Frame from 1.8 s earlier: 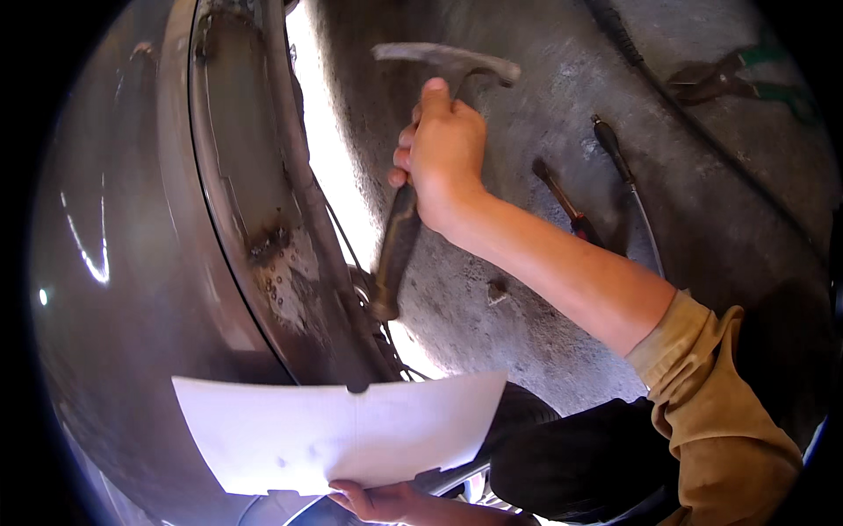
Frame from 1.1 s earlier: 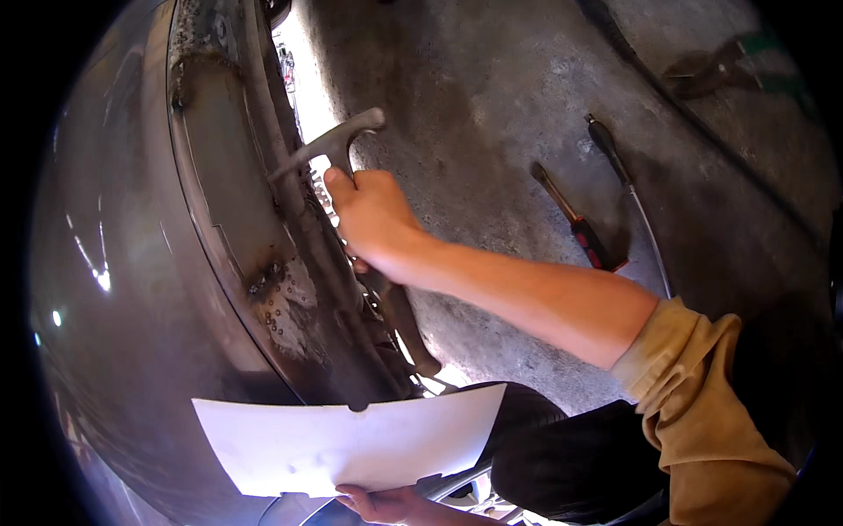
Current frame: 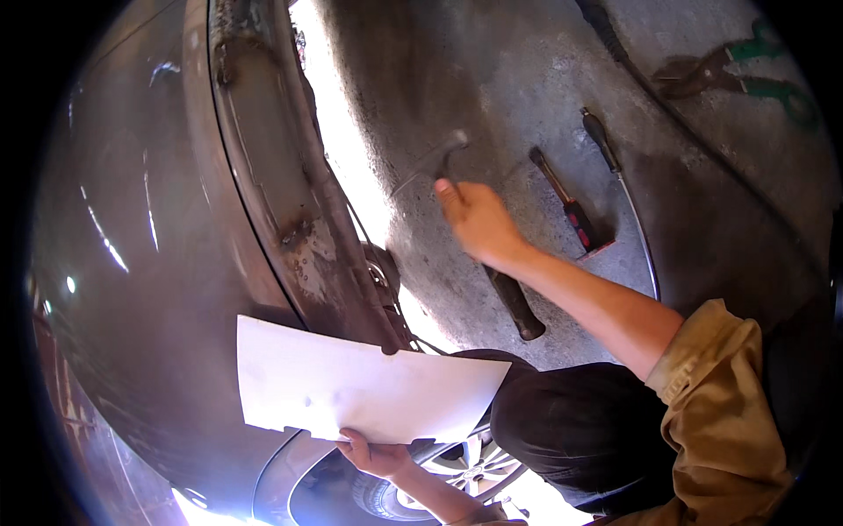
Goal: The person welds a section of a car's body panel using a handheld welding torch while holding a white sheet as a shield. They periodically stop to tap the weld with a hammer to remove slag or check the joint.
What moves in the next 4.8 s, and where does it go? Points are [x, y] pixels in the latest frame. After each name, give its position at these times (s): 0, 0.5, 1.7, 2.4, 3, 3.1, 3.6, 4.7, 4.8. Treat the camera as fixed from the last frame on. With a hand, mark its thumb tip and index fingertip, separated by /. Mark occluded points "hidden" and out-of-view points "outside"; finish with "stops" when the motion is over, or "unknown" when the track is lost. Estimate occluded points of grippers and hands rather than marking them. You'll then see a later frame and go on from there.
pick hammer with dark handle: [481, 243] [430, 241] [580, 255] stops
white notched sheet: [362, 388] [355, 395] [364, 395] [384, 302] [370, 349] [383, 344] [342, 351] [340, 331] [340, 330]
welding torch with cable: [595, 16] [595, 16] [595, 16] [708, 113] [739, 94] [743, 73] [477, 238] [424, 248] [425, 251]
left hand: [339, 437]/[333, 417] [337, 439]/[325, 418] [357, 446]/[348, 432] [381, 380]/[354, 372] [377, 416]/[368, 397] [383, 413]/[377, 389] [342, 412]/[335, 396] [324, 397]/[321, 376] [325, 394]/[320, 372]
right hand: [436, 183]/[451, 213] [378, 189]/[394, 226] [615, 42]/[634, 31] [826, 233]/[817, 198] [759, 139]/[763, 101] [737, 85]/[739, 55] [507, 258]/[501, 229] [465, 266]/[478, 253] [466, 267]/[479, 253]

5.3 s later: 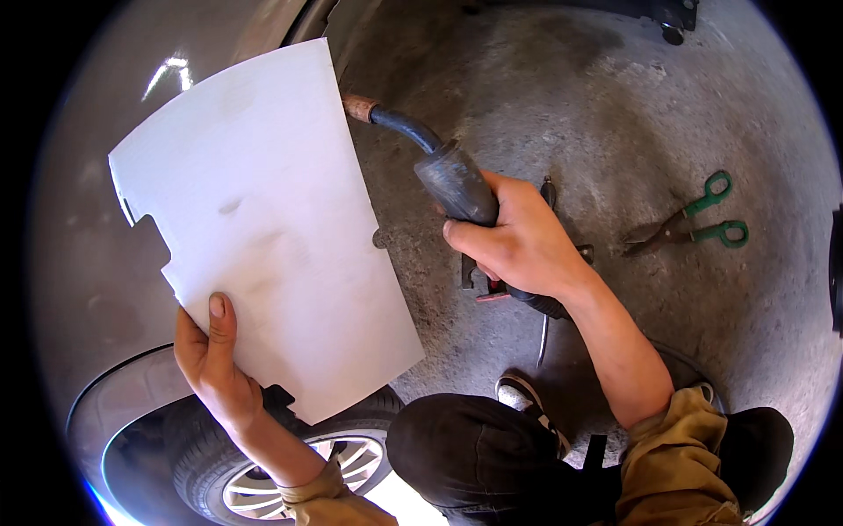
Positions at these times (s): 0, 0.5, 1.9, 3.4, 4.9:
white notched sheet: [270, 237] [252, 238] [281, 233] stops
left hand: [210, 296]/[219, 276] [189, 316]/[190, 288] [220, 298]/[220, 278] [237, 300]/[229, 278] [242, 297]/[224, 280]
right hand: [452, 231]/[453, 218] [456, 225]/[462, 220] [459, 219]/[473, 217] [456, 211]/[473, 214] [440, 215]/[461, 219]

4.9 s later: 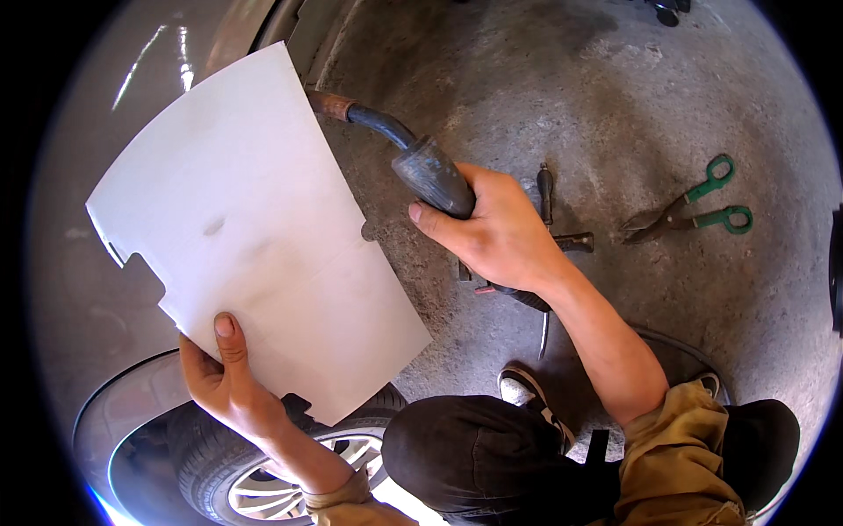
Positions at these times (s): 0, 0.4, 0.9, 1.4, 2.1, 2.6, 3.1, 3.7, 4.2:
white notched sheet: [259, 239] [255, 238] [251, 243] [277, 249] [234, 273] [272, 252] [281, 253] [243, 280] [256, 263]
welding torch with cable: [435, 179] [432, 178] [494, 116] [604, 183] [446, 176] [440, 165] [439, 168] [446, 171] [437, 161]
left hand: [217, 314]/[203, 295] [213, 308]/[201, 292] [215, 348]/[208, 325] [237, 328]/[247, 311] [181, 349]/[184, 327] [227, 316]/[216, 299] [240, 298]/[231, 286] [202, 348]/[195, 330] [213, 334]/[206, 320]
right hand: [420, 214]/[444, 216] [414, 217]/[442, 221] [473, 153]/[502, 152] [596, 200]/[610, 177] [443, 212]/[447, 200] [430, 195]/[446, 189] [431, 204]/[444, 201] [432, 204]/[444, 204] [429, 197]/[442, 198]

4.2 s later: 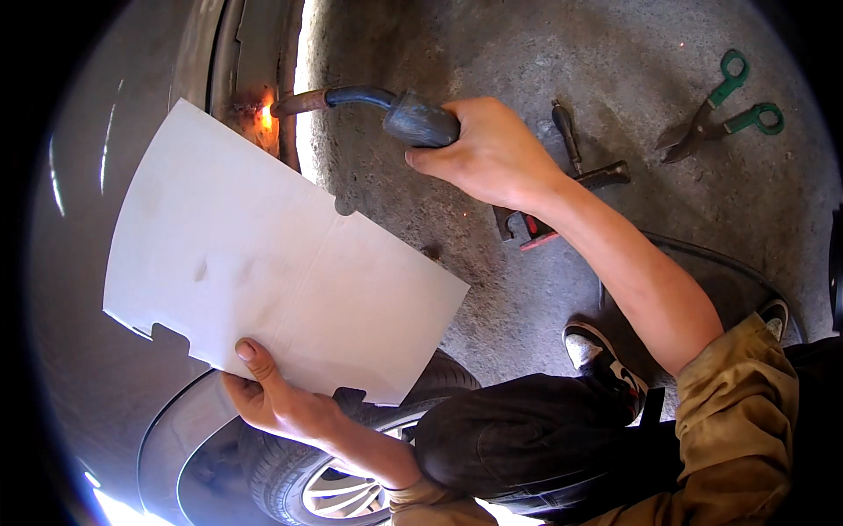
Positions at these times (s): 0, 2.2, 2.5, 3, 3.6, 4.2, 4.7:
white notched sheet: [270, 270] [278, 265] [284, 259] [270, 271] [267, 263] [254, 253] [257, 268]
left hand: [237, 344]/[238, 335] [243, 336]/[240, 328] [250, 326]/[244, 320] [237, 339]/[236, 333] [223, 356]/[240, 345] [229, 352]/[244, 343] [215, 362]/[228, 352]
right hand: [423, 160]/[441, 158] [418, 160]/[430, 151] [418, 159]/[432, 149] [419, 157]/[432, 148] [418, 158]/[432, 151] [415, 154]/[431, 139] [424, 155]/[436, 146]

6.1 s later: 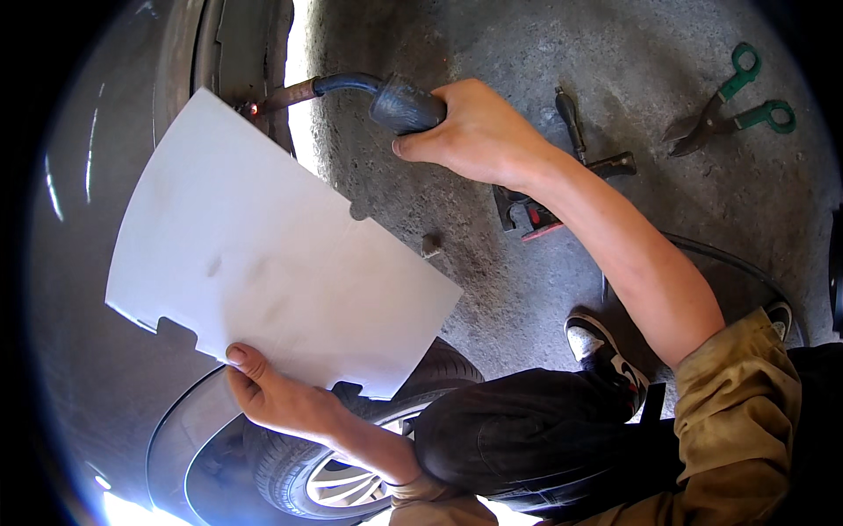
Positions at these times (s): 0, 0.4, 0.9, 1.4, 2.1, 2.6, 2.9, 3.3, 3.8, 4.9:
white notched sheet: [270, 260] [275, 244] [264, 267] [267, 267] [266, 260] [266, 268] [271, 256] [269, 272] [274, 266] [241, 296]
welding torch with cable: [408, 108] [409, 106] [413, 108] [406, 107] [405, 105] [408, 105] [401, 105] [422, 99] [435, 49] [392, 142]
left hand: [226, 349]/[247, 337] [234, 333]/[253, 324] [218, 355]/[238, 344] [220, 354]/[242, 342] [220, 348]/[251, 343] [221, 357]/[247, 344] [228, 344]/[253, 335] [223, 357]/[241, 343] [220, 358]/[238, 343] [207, 379]/[217, 354]
right hand: [404, 151]/[434, 147] [408, 152]/[431, 145] [413, 155]/[445, 152] [408, 150]/[428, 145] [401, 149]/[424, 144] [407, 152]/[433, 150] [399, 150]/[426, 147] [420, 136]/[441, 128] [501, 82]/[516, 73] [380, 185]/[410, 206]

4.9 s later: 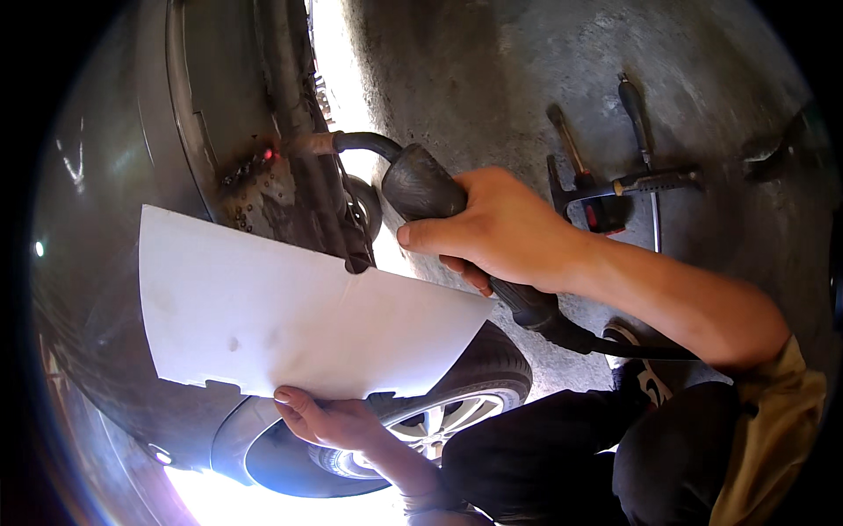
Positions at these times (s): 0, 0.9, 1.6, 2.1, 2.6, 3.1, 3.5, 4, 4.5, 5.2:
white notched sheet: [296, 316] [318, 280] [306, 290] [307, 289] [310, 285] [301, 293] [304, 288] [315, 278] [304, 286] [316, 274]
left hand: [271, 396]/[278, 365] [298, 364]/[307, 347] [285, 373]/[295, 353] [286, 376]/[296, 355] [290, 375]/[300, 355] [284, 383]/[292, 357] [288, 380]/[294, 355] [295, 366]/[307, 350] [288, 379]/[293, 354] [298, 361]/[313, 348]

